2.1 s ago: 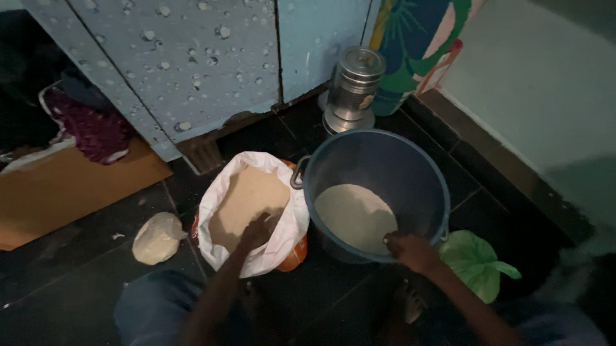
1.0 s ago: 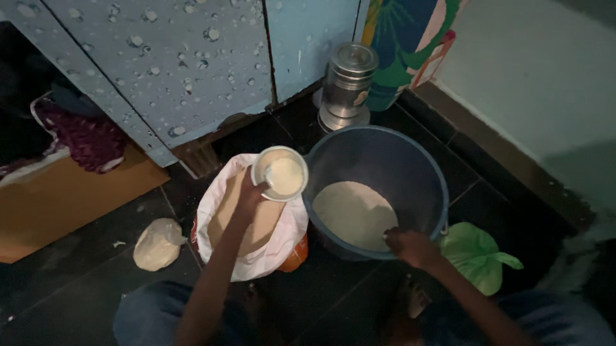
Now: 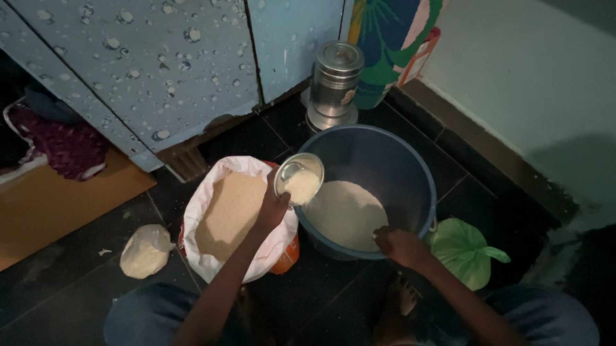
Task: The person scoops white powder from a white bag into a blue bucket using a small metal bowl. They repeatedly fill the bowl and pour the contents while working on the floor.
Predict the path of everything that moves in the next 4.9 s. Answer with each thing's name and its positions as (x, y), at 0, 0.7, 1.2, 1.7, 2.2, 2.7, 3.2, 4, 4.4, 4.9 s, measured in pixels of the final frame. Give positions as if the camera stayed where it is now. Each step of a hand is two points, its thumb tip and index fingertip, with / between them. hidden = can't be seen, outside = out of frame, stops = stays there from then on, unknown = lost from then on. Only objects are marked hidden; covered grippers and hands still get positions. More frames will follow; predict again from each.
small metal bowl: (299, 179) (304, 181) (309, 183) (321, 185) (278, 167) (251, 189) (246, 209) (257, 230) (254, 228) (250, 221)
left hand: (288, 194)/(280, 168) (290, 197)/(283, 168) (295, 200)/(287, 169) (306, 201)/(305, 175) (269, 182)/(259, 163) (241, 199)/(223, 183) (254, 212)/(247, 198) (267, 227)/(251, 223) (265, 228)/(258, 230) (240, 226)/(243, 218)

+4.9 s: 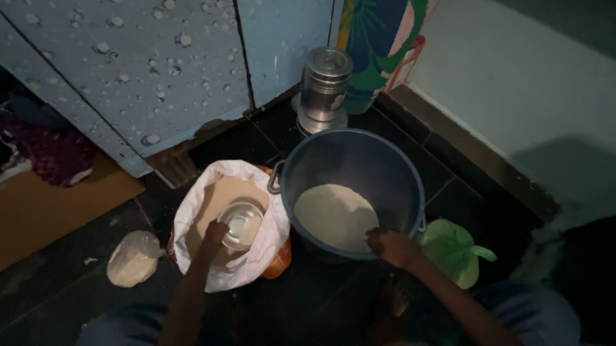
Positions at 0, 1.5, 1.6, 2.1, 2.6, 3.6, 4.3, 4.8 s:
small metal bowl: (241, 225) (285, 184) (289, 186) (296, 188) (303, 192) (309, 193) (318, 196) (284, 180)
left hand: (231, 231)/(234, 222) (272, 192)/(270, 176) (276, 193)/(272, 175) (282, 194)/(276, 171) (289, 200)/(285, 181) (297, 204)/(294, 182) (308, 214)/(309, 198) (275, 193)/(259, 178)

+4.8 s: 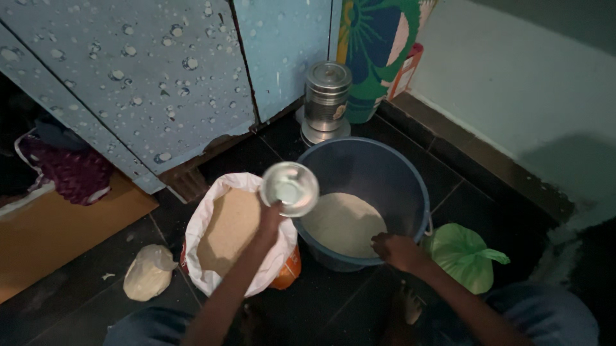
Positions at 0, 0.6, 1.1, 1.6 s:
small metal bowl: (290, 189) (240, 225) (256, 244) (259, 237)
left hand: (281, 202)/(266, 188) (240, 230)/(238, 213) (260, 244)/(251, 233) (254, 237)/(257, 226)

